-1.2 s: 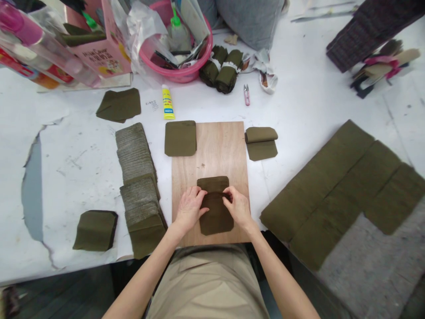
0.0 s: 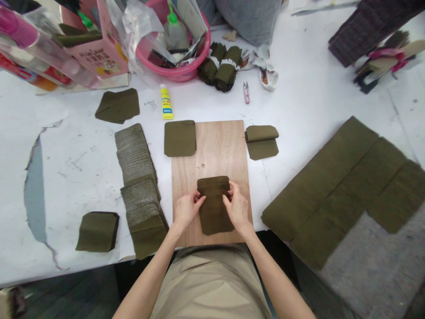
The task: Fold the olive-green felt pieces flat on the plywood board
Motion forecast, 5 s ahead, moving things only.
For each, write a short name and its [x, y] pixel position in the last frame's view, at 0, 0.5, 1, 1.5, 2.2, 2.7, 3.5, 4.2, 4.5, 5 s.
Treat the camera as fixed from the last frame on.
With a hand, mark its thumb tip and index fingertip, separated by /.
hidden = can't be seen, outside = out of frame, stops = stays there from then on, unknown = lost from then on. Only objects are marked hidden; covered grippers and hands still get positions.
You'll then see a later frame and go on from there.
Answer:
left hand: [204, 197]/[200, 200] [203, 198]/[199, 198] [199, 197]/[198, 199] [200, 197]/[198, 200] [199, 197]/[197, 200] [199, 196]/[204, 190] [202, 194]/[199, 198] [205, 206]/[199, 219] stops
right hand: [227, 196]/[229, 183] [228, 194]/[230, 182] [225, 204]/[221, 197] [226, 194]/[223, 190] [221, 192]/[221, 190] [223, 196]/[221, 197] [228, 194]/[229, 182] stops

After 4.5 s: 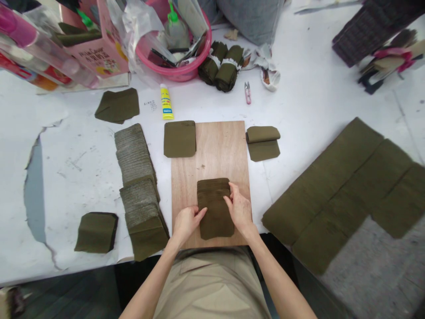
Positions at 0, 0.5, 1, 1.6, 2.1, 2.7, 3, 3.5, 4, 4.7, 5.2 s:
left hand: [205, 208]/[197, 221] [205, 208]/[197, 221] [205, 208]/[198, 220] [209, 207]/[208, 191] stops
right hand: [228, 196]/[229, 184] [229, 197]/[229, 184] [228, 197]/[229, 184] [222, 204]/[222, 189] [227, 196]/[229, 185] [228, 191]/[229, 187] [228, 190]/[228, 187] [223, 192]/[229, 196] [226, 201]/[229, 204] stops

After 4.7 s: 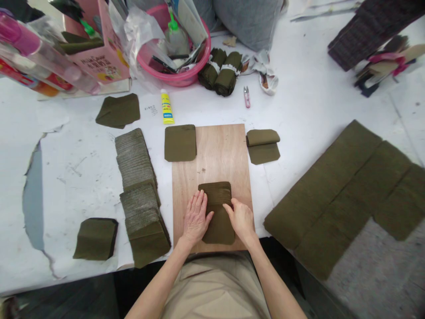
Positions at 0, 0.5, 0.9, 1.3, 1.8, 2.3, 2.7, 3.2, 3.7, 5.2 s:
left hand: [210, 210]/[207, 194] [198, 200]/[197, 190] [197, 200]/[199, 191] [199, 201]/[198, 190] [199, 196]/[201, 191] [200, 192]/[201, 190] [200, 192]/[201, 189] [200, 192]/[201, 188] [204, 191]/[210, 190] [208, 218]/[206, 224]
right hand: [226, 204]/[230, 208] [226, 204]/[230, 208] [226, 204]/[230, 207] [226, 205]/[231, 206] [230, 194]/[228, 191] [227, 190]/[226, 188] [227, 189]/[225, 186] [226, 188]/[225, 187] [228, 193]/[224, 192] [228, 202]/[234, 186]

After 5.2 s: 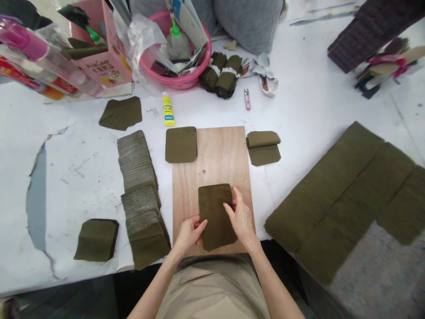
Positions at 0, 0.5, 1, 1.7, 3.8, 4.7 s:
left hand: [208, 220]/[206, 226] [208, 222]/[207, 226] [208, 222]/[205, 229] [201, 215]/[198, 221] unknown
right hand: [228, 204]/[235, 188] [229, 206]/[233, 189] [230, 206]/[233, 189] [230, 216]/[227, 207] unknown

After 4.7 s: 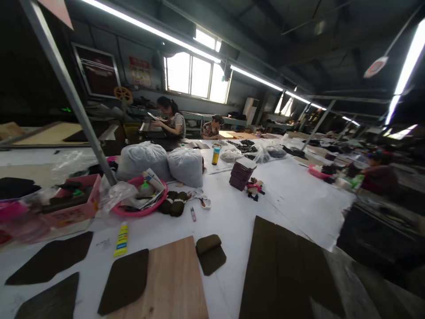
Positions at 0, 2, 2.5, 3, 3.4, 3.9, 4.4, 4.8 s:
stack of olive-green felt pieces: hidden hidden hidden outside outside outside [338, 318] [333, 310]

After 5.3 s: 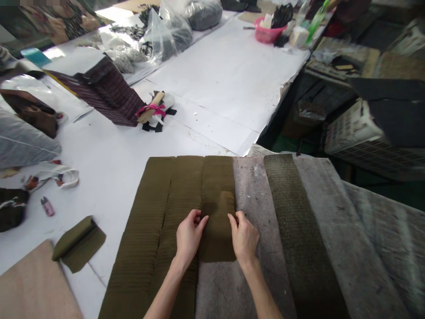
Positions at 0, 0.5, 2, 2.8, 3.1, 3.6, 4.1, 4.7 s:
left hand: [206, 217]/[202, 217] [206, 216]/[201, 214] [207, 216]/[201, 207] stops
right hand: [231, 214]/[234, 220] [231, 212]/[235, 213] [232, 213]/[236, 207] [244, 217]/[244, 212] [236, 196]/[234, 194] [233, 193]/[233, 195] stops

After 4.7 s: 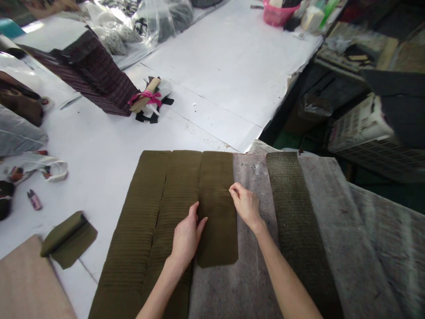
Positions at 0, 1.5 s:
right hand: [232, 190]/[231, 192] [233, 209]/[230, 202]

